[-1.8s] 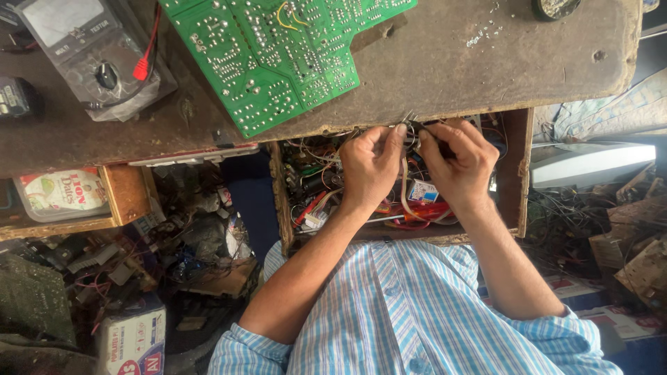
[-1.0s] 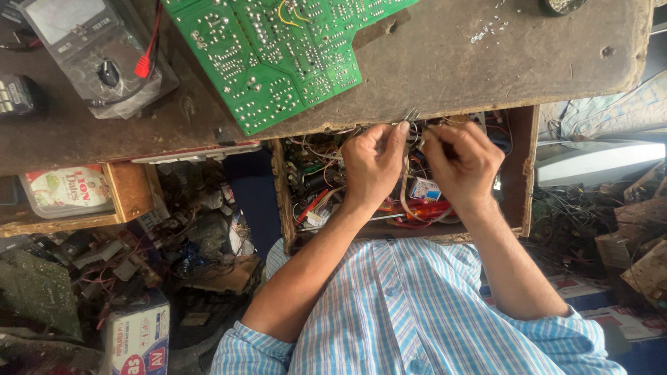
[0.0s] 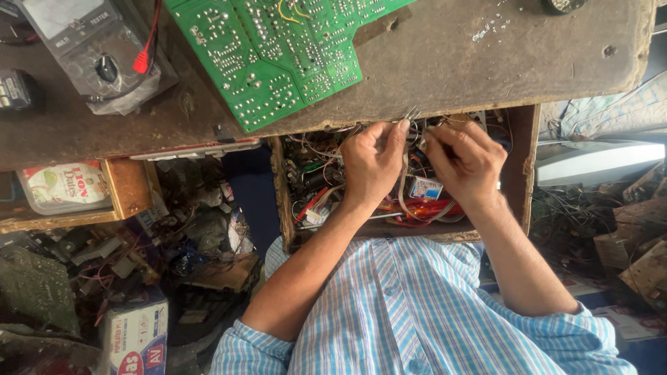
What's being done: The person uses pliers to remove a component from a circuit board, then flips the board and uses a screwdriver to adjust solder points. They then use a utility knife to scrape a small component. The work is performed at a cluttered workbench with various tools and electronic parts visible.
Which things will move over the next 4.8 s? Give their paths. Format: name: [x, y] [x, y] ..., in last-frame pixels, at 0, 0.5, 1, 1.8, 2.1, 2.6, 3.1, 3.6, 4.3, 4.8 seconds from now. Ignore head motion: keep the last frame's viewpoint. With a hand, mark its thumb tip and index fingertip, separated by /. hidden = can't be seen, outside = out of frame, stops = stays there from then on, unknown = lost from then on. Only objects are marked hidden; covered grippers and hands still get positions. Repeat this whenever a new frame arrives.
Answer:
thin dark knife blade: [426, 128] [426, 128] [426, 125] [425, 123] [421, 121] [426, 116] [424, 114] [425, 114] [421, 119] [433, 116]
right hand: [431, 135]/[434, 126] [430, 136]/[434, 127] [429, 133]/[435, 125] [430, 131]/[437, 122] [429, 129]/[434, 122] [433, 127]/[437, 118] [431, 123]/[433, 115] [431, 123]/[433, 115] [430, 126]/[432, 118] [440, 124]/[443, 116]

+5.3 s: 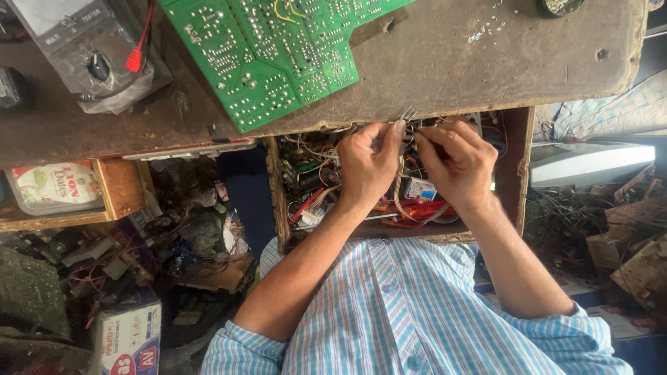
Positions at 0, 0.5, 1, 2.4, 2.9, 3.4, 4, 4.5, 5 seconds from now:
thin dark knife blade: [416, 128] [414, 126] [419, 120] [424, 124] [425, 118] [426, 119] [413, 123] [409, 124] [408, 122]

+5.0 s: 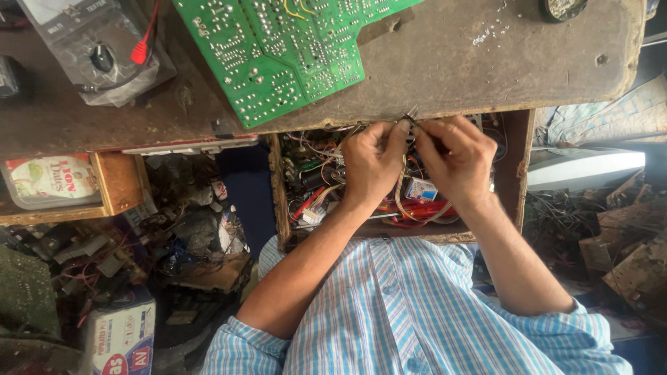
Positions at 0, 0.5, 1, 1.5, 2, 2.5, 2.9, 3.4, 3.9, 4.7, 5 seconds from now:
thin dark knife blade: [413, 122] [432, 115] [432, 115] [423, 141] [420, 144] [441, 128] [446, 110] [438, 116] [433, 124] stops
right hand: [422, 127]/[425, 119] [439, 121]/[440, 115] [441, 123]/[441, 116] [430, 146]/[433, 138] [425, 150]/[426, 144] [447, 135]/[450, 133] [452, 117]/[455, 113] [444, 123]/[446, 118] [439, 129]/[443, 124] [433, 135]/[438, 128] [435, 133]/[439, 127]

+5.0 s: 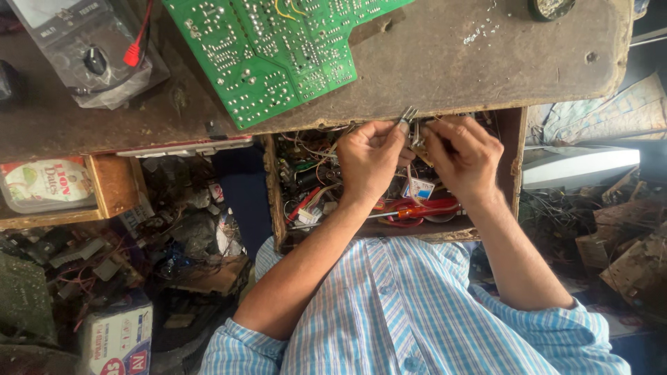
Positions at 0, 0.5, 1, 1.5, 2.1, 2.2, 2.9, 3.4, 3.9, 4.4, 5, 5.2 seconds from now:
thin dark knife blade: [423, 123] [419, 129] [422, 122] [425, 121] [426, 123] [422, 126] [425, 125] [418, 127] [439, 114] [424, 116] stops
right hand: [427, 131]/[431, 125] [425, 134]/[429, 126] [431, 128]/[431, 120] [431, 130]/[432, 122] [433, 127]/[432, 121] [431, 129]/[431, 122] [429, 129]/[431, 123] [425, 134]/[429, 125] [445, 118]/[448, 115] [431, 125]/[435, 120] [429, 127]/[429, 117] [427, 126]/[428, 117]

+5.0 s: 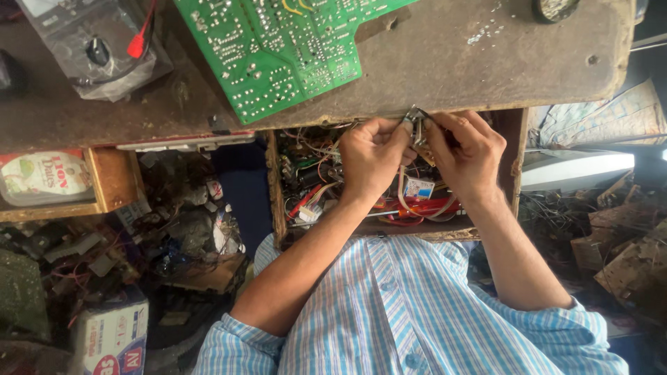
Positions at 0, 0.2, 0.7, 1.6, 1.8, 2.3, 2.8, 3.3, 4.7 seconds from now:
thin dark knife blade: [424, 115] [421, 115] [420, 116] [413, 120] [430, 101] [445, 100] [415, 118] [415, 120] [433, 107]
right hand: [432, 126]/[432, 116] [429, 125]/[430, 116] [427, 125]/[428, 116] [421, 124]/[424, 117] [432, 112]/[433, 107] [450, 106]/[453, 101] [425, 123]/[428, 113] [424, 126]/[429, 117] [440, 115]/[441, 111]

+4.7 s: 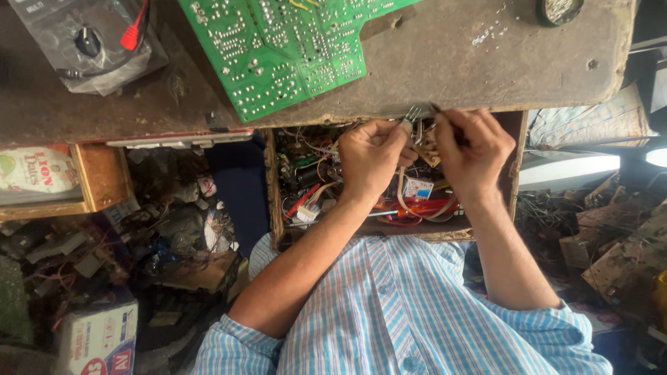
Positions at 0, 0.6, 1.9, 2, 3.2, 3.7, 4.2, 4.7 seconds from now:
thin dark knife blade: [437, 109] [427, 125] [421, 114] [427, 106] [459, 186] [422, 122] [424, 112] [429, 111]
left hand: [405, 124]/[407, 132] [406, 125]/[408, 132] [405, 125]/[408, 132] [404, 125]/[407, 132] [411, 139]/[410, 131] [409, 127]/[409, 128] stops
right hand: [444, 117]/[445, 114] [433, 128]/[437, 125] [428, 120]/[431, 112] [433, 114]/[434, 109] [464, 125]/[470, 125] [435, 129]/[434, 116] [435, 118]/[429, 105] [440, 118]/[440, 108]

